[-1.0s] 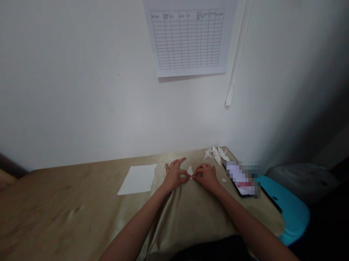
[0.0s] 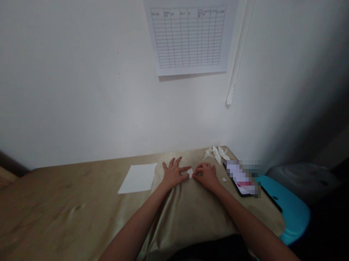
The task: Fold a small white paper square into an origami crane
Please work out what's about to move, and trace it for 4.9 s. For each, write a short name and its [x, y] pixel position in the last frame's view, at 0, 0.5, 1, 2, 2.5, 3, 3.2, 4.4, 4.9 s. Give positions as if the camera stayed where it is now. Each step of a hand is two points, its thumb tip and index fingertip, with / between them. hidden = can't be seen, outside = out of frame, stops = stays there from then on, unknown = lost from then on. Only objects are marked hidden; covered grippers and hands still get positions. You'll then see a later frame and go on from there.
left hand: [189, 176]/[190, 167] [189, 176]/[190, 165] [189, 177]/[191, 175] [188, 175]/[189, 167] [188, 176]/[188, 171] [188, 176]/[188, 172] [188, 176]/[187, 173] [188, 179]/[188, 175] [188, 180]/[189, 178]

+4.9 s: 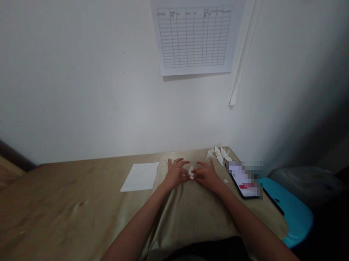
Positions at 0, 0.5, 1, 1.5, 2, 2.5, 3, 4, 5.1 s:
left hand: [189, 180]/[190, 178] [189, 180]/[190, 177] [189, 180]/[191, 177] [189, 179]/[190, 177] [189, 179]/[190, 177] [189, 179]/[189, 177] [188, 177]/[187, 176] [190, 176]/[189, 163] [189, 174]/[190, 171]
right hand: [196, 178]/[193, 179] [195, 178]/[190, 177] [195, 178]/[190, 176] [195, 176]/[191, 176] [195, 176]/[191, 176] [196, 176]/[193, 176] [194, 175]/[193, 174] [196, 175]/[193, 166] [199, 173]/[195, 173]

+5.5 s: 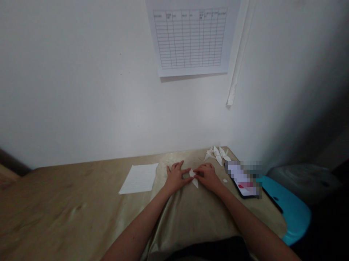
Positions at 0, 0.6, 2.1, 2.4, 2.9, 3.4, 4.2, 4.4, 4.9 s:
left hand: [193, 179]/[191, 170] [191, 177]/[191, 169] [192, 180]/[192, 179] [191, 180]/[192, 180] [191, 180]/[192, 179] [192, 180]/[194, 178] [192, 181]/[196, 178] stops

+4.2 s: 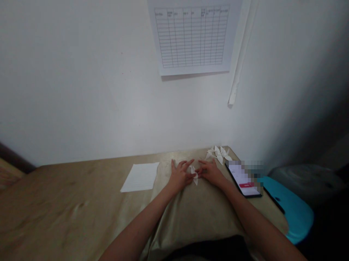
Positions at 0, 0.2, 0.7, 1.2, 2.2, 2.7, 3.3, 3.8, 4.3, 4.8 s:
left hand: [193, 180]/[197, 177] [193, 180]/[197, 176] [192, 181]/[197, 176] [193, 178]/[193, 175] [193, 179]/[191, 178] [191, 177]/[191, 175] [190, 174]/[189, 164] [187, 169]/[188, 166] [192, 168]/[190, 163] [192, 168]/[192, 167]
right hand: [198, 174]/[198, 176] [199, 175]/[198, 176] [199, 174]/[197, 174] [197, 176]/[195, 175] [198, 176]/[197, 178] [198, 175]/[197, 175] [197, 176]/[195, 171] [196, 175]/[193, 171] [194, 171]/[194, 168] [195, 170]/[194, 168]

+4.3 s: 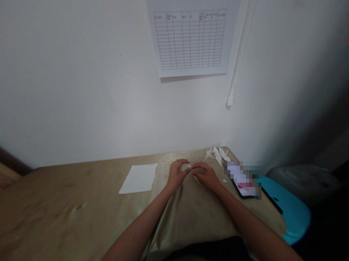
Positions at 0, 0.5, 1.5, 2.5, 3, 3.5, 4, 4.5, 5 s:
small white folded origami paper: [190, 170] [193, 171] [195, 174] [196, 177] [195, 176] [194, 176] [194, 178] [193, 179] [197, 182]
left hand: [191, 169]/[189, 164] [191, 169]/[191, 168] [192, 169]/[193, 169] [193, 168]/[192, 167] [193, 169]/[192, 168] [192, 170]/[192, 169] [193, 170]/[193, 168] [192, 170]/[192, 169] [194, 173]/[193, 172]

